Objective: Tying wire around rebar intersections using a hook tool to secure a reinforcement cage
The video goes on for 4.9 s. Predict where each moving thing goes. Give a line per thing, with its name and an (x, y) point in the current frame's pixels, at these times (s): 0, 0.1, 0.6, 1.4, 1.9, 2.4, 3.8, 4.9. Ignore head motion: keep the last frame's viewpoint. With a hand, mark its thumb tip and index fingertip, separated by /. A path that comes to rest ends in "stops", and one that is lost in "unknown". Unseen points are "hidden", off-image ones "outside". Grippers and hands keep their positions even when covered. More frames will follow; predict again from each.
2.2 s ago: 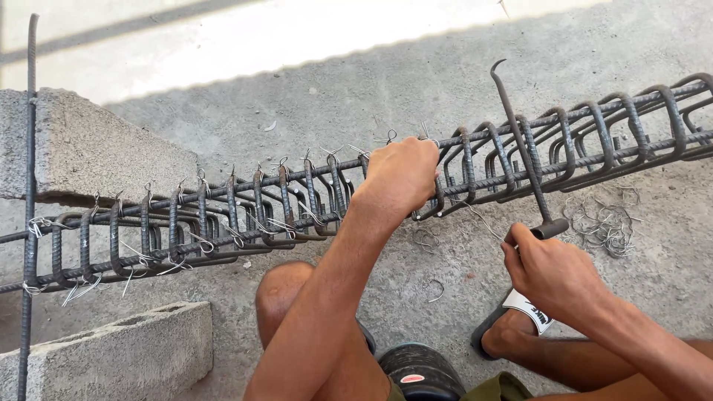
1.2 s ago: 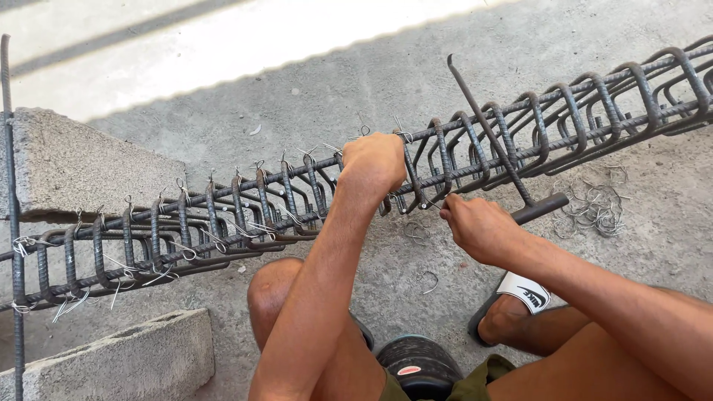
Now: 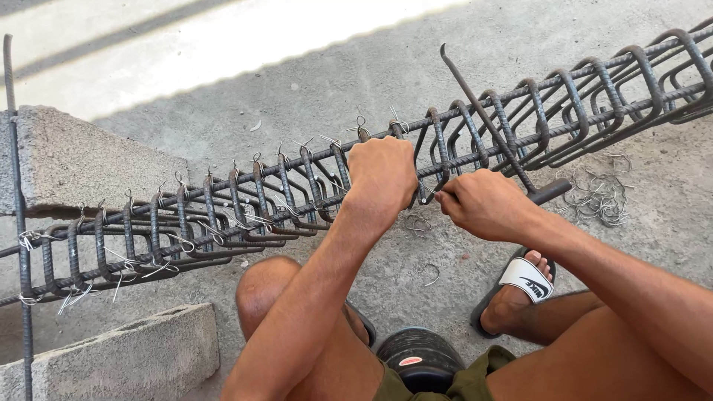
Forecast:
metal T-handle hook tool: (492, 129) (492, 129) (492, 129) (492, 129) (492, 129) (491, 129) (514, 233) (482, 237)
folded silver tie wire: (428, 190) (429, 189) (426, 187) (430, 179) (443, 182) hidden hidden hidden
left hand: (395, 168)/(392, 171) (390, 169)/(386, 172) (391, 171)/(382, 171) (416, 183)/(404, 183) (432, 181)/(407, 177) (424, 156)/(404, 174) (425, 153)/(419, 158) (421, 158)/(410, 165)
right hand: (441, 198)/(451, 217) (442, 195)/(451, 217) (442, 193)/(446, 212) (430, 173)/(440, 205) (433, 140)/(460, 192) (509, 146)/(525, 152) (590, 289)/(574, 250) (539, 297)/(538, 260)

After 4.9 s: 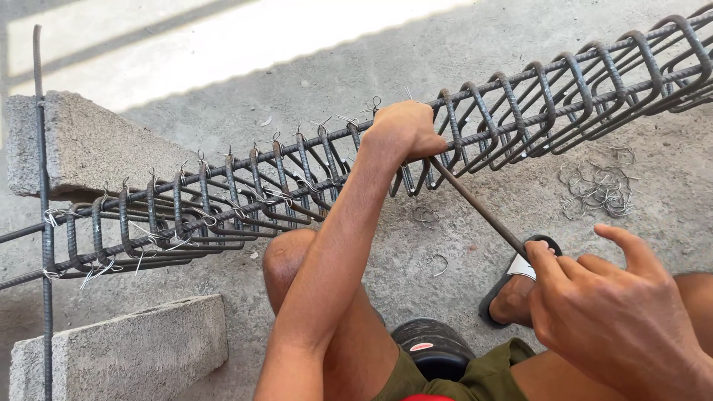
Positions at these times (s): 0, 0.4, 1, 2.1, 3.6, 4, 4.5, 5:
metal T-handle hook tool: (490, 219) (485, 222) (491, 226) (476, 239) (517, 261) (514, 259) (514, 254) (489, 240)
left hand: (429, 147)/(418, 155) (433, 147)/(414, 154) (437, 147)/(418, 153) (425, 144)/(416, 157) (448, 167)/(402, 153) (435, 160)/(405, 154) (444, 162)/(409, 155) (430, 131)/(409, 139)
right hand: (546, 278)/(546, 241) (540, 278)/(534, 249) (542, 284)/(536, 256) (516, 291)/(500, 286) (577, 296)/(572, 291) (562, 291)/(567, 292) (554, 280)/(566, 282) (527, 298)/(528, 308)

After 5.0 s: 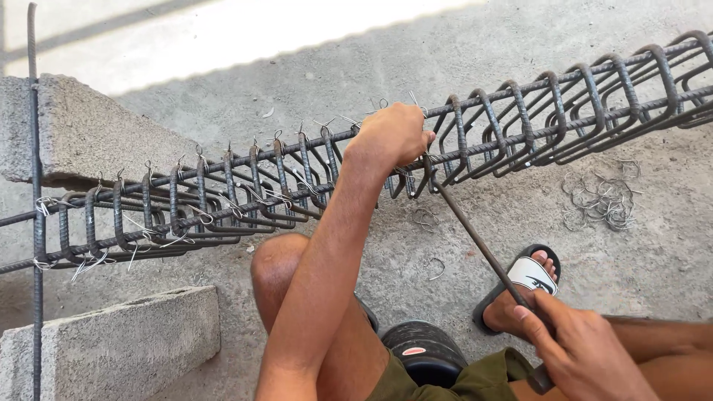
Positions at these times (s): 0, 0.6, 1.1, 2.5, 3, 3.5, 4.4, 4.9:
metal T-handle hook tool: (485, 252) (421, 165) (418, 165) (438, 135) (418, 164) (421, 162) (475, 103) (431, 113)
folded silver tie wire: (427, 163) (370, 192) stops
left hand: (430, 139)/(409, 145) (379, 99)/(364, 114) (378, 109)/(366, 124) (376, 117)/(364, 127) (376, 115)/(365, 128) (375, 117)/(364, 129) (156, 200)/(186, 220) (288, 332)/(296, 341)
right hand: (521, 312)/(521, 322) (425, 212)/(425, 211) (424, 212)/(425, 214) (451, 184)/(441, 196) (436, 203)/(427, 217) (438, 200)/(428, 216) (483, 146)/(468, 159) (453, 147)/(442, 168)

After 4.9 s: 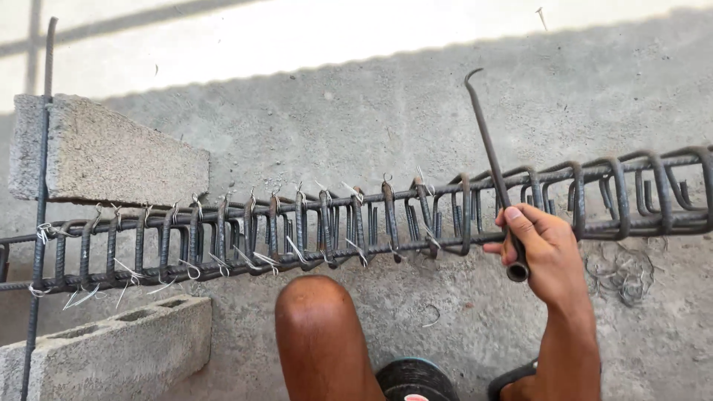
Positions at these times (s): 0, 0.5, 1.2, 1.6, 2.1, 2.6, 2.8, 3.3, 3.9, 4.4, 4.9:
metal T-handle hook tool: (495, 167) (501, 198) (462, 239) (494, 240) (537, 178) (568, 164) (572, 172) (537, 186) (554, 180) (564, 186) (507, 222)
left hand: (296, 342)/(302, 352) (312, 367)/(313, 371) (261, 341)/(255, 335) (279, 202)/(283, 211) (442, 114)/(425, 124) (467, 98)/(450, 109) (453, 110)/(437, 128) (416, 172)/(399, 186) (470, 175)/(456, 163) (445, 223)/(454, 226) (442, 162)/(433, 166)
right hand: (514, 209)/(497, 227) (497, 251)/(479, 256) (458, 285)/(442, 292) (495, 286)/(479, 297) (573, 190)/(580, 207) (613, 191)/(626, 204) (608, 207)/(608, 197) (564, 215)/(585, 246) (581, 216)/(604, 241) (589, 219)/(607, 240) (535, 250)/(539, 282)

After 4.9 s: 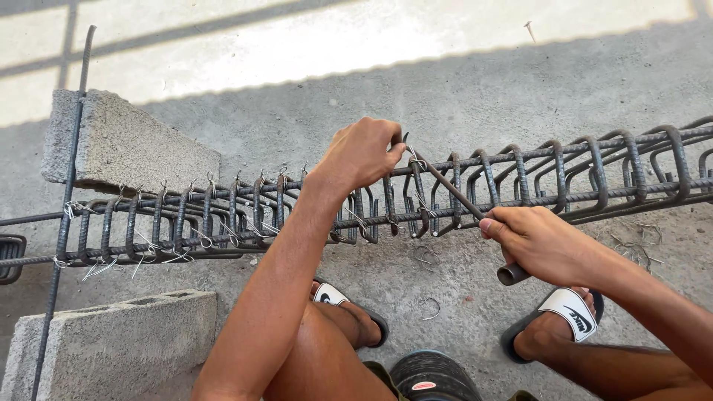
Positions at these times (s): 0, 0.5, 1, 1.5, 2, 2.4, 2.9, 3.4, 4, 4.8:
metal T-handle hook tool: (459, 197) (487, 168) (526, 170) (447, 216) (420, 214) (456, 199) (440, 212) (425, 220) (488, 171) (492, 172)
curved silver tie wire: (431, 309) (431, 309) (431, 309) (431, 309) (431, 309) (426, 291) hidden hidden hidden (415, 200)
left hand: (400, 148)/(393, 152) (442, 205)/(443, 167) (421, 307)/(420, 308) (432, 310)/(432, 313) (431, 308)/(432, 311) (430, 313)/(430, 314) (445, 293)/(436, 301) (416, 264)/(420, 254) (438, 284)/(428, 291) (419, 177)/(406, 181)
right hand: (485, 221)/(492, 251) (509, 193)/(523, 224) (553, 204)/(561, 228) (469, 258)/(458, 277) (439, 252)/(432, 271) (457, 243)/(445, 256) (432, 258)/(425, 266) (421, 259)/(419, 273) (491, 207)/(500, 220) (503, 207)/(511, 172)

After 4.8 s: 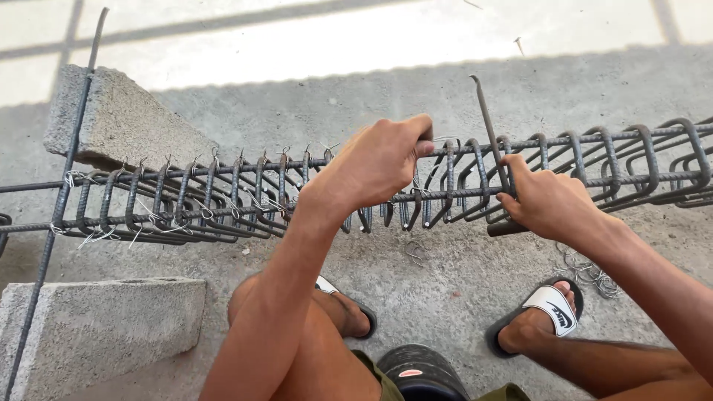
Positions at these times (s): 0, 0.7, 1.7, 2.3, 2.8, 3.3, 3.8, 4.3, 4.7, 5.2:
metal T-handle hook tool: (497, 156) (521, 150) stops
curved silver tie wire: (440, 139) (523, 70) (548, 108) (544, 104) (524, 126) (524, 159) (523, 179) (522, 176) (524, 184) (523, 188)
left hand: (433, 148)/(419, 153) (525, 128)/(514, 132) (546, 93)/(520, 141) (528, 99)/(506, 145) (497, 139)/(473, 168) (492, 165)/(452, 196) (493, 175)/(445, 195) (489, 181)/(450, 205) (476, 196)/(457, 210) (480, 208)/(462, 214)
right hand: (503, 194)/(512, 163) (535, 105)/(529, 103) (522, 132)/(527, 142) (529, 132)/(529, 131) (557, 127)/(527, 120) (514, 178)/(508, 198) (503, 190)/(520, 223) (499, 189)/(521, 209) (497, 198)/(505, 216) (502, 210)/(504, 222)

